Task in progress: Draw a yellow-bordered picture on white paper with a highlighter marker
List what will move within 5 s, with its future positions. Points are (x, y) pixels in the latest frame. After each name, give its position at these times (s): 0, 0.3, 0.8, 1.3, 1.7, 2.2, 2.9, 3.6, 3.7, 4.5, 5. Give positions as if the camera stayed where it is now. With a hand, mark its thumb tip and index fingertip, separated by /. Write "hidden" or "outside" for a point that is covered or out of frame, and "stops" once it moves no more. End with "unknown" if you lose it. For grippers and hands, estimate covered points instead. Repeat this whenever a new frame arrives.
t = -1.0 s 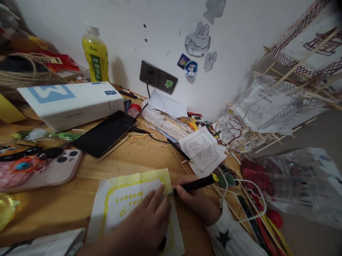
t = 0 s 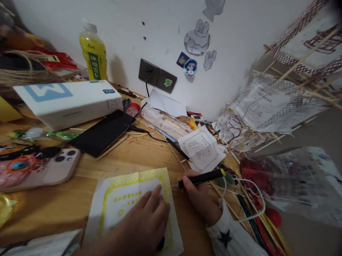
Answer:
black and yellow highlighter marker: (201, 179) (197, 191) (201, 183) (196, 193) (198, 186) (197, 194) (201, 186) (197, 193) (197, 191) (200, 206) (205, 195)
black marker cap: (161, 244) (160, 245) (159, 244) (159, 247) (159, 247) (159, 251) (159, 254) outside outside outside outside
left hand: (166, 230)/(167, 211) (163, 232)/(168, 210) (162, 234)/(167, 210) (164, 231)/(168, 208) (163, 233)/(168, 210) (165, 247)/(169, 210) (162, 255)/(170, 216) outside/(173, 214) outside/(174, 216) outside/(178, 218) outside/(178, 224)
right hand: (182, 178)/(180, 185) (176, 191)/(171, 197) (182, 179)/(181, 188) (175, 195)/(171, 202) (180, 184)/(178, 190) (176, 196)/(174, 206) (182, 185)/(181, 193) (177, 197)/(175, 207) (178, 193)/(177, 202) (178, 206)/(177, 216) (185, 191)/(183, 200)

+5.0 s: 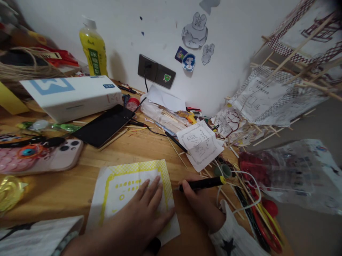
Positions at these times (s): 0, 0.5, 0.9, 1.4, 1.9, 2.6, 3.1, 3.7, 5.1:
white paper with yellow-bordered drawing: (134, 201) (134, 201) (134, 201) (135, 202) (135, 202) (135, 202) (135, 202) (135, 202) (146, 181)
black and yellow highlighter marker: (201, 184) (200, 201) (201, 196) (199, 189) (199, 191) (198, 192) (200, 190) (197, 192) (182, 177)
black marker cap: (154, 245) (155, 247) (155, 246) (154, 244) (154, 244) (154, 244) (154, 245) (154, 245) (132, 147)
left hand: outside/(176, 211) outside/(175, 209) (139, 251)/(177, 209) (142, 250)/(177, 207) (145, 254)/(178, 209) (143, 254)/(179, 210) (144, 253)/(180, 215) (143, 252)/(181, 213) (145, 149)/(144, 146)
right hand: (182, 181)/(180, 189) (177, 200)/(173, 207) (180, 192)/(177, 202) (178, 189)/(175, 196) (178, 191)/(176, 201) (176, 195)/(174, 201) (179, 193)/(179, 202) (177, 197)/(183, 209) (178, 164)/(175, 158)

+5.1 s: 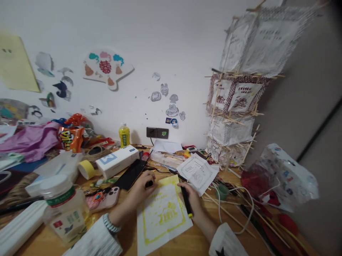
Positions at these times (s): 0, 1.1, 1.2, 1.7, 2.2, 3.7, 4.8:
white paper with yellow-bordered drawing: (162, 213) (163, 196) (163, 196) (160, 193) stops
black and yellow highlighter marker: (186, 201) (188, 196) (189, 195) (181, 195) (185, 188) (178, 202) (198, 189)
black marker cap: (149, 183) (176, 223) (175, 225) (169, 207) (165, 200) (164, 212) hidden
left hand: (157, 183)/(156, 182) (177, 225)/(180, 221) (177, 229)/(183, 221) (165, 213)/(177, 202) (165, 203)/(172, 195) (174, 207)/(174, 203) (169, 229)/(178, 211)
right hand: (180, 189)/(178, 186) (183, 187)/(181, 181) (184, 187)/(182, 180) (184, 191)/(183, 178) (185, 190)/(187, 175) (184, 194)/(185, 194) (181, 191)/(186, 197)

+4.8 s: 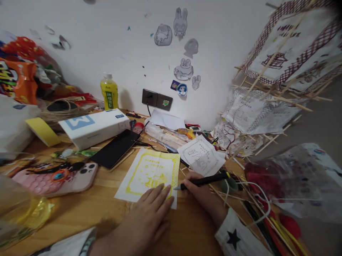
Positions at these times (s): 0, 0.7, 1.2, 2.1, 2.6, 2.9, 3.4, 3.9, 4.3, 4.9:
left hand: (159, 219)/(173, 199) (161, 220)/(174, 199) (161, 219)/(173, 201) (160, 218)/(170, 208) (159, 219)/(170, 209) (157, 221)/(172, 205) (159, 222)/(173, 205) (158, 222)/(167, 213) stops
right hand: (181, 180)/(185, 187) (183, 183)/(187, 191) (180, 184)/(184, 192) (180, 186)/(183, 193) (181, 186)/(186, 195) (181, 186)/(184, 194) (181, 188)/(184, 196) (180, 188)/(183, 195) (180, 187)/(183, 195) (180, 191)/(184, 199)

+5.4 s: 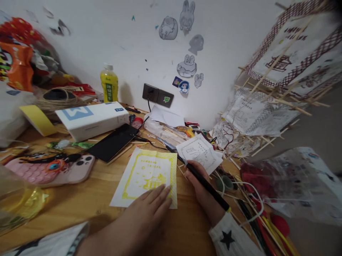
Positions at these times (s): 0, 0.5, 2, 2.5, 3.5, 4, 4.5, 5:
white paper with yellow-bordered drawing: (148, 178) (142, 186) stops
black and yellow highlighter marker: (207, 187) (202, 178) (200, 180) stops
left hand: (154, 215)/(171, 199) (159, 222)/(170, 199) (158, 221)/(170, 199) (160, 222)/(170, 200) (161, 224)/(169, 199) (158, 222)/(168, 202) (161, 225)/(167, 201) (154, 220)/(169, 203)
right hand: (187, 171)/(188, 163) (180, 180)/(181, 186) (179, 183)/(178, 187) (179, 186)/(179, 191) (179, 187)/(179, 191) (178, 188)/(176, 193) (181, 183)/(181, 189) (179, 185)/(178, 190)

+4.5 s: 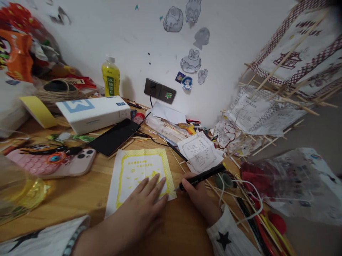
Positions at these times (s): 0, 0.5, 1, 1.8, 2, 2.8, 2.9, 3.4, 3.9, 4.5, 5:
white paper with yellow-bordered drawing: (141, 180) (141, 180) (141, 180) (141, 180) (141, 180) (143, 176) (143, 176) (143, 176) (148, 172) (148, 172) (134, 180)
black and yellow highlighter marker: (201, 177) (199, 179) (199, 179) (201, 175) (208, 175) (198, 179) (198, 179) (198, 176) (198, 178) (197, 177) (209, 183)
left hand: (161, 219)/(167, 196) (154, 214)/(169, 198) (152, 214)/(169, 199) (155, 213)/(170, 199) (152, 212)/(170, 198) (154, 214)/(169, 199) (154, 214)/(169, 198) (158, 214)/(169, 200) (161, 216)/(165, 199) (162, 217)/(165, 199) (155, 200)/(164, 186)
right hand: (182, 179)/(182, 185) (180, 181)/(178, 186) (179, 184)/(179, 191) (183, 179)/(183, 185) (186, 173)/(184, 179) (176, 181)/(180, 190) (177, 182)/(179, 190) (178, 182)/(182, 190) (177, 182)/(178, 189) (178, 183)/(179, 191) (185, 173)/(183, 169)

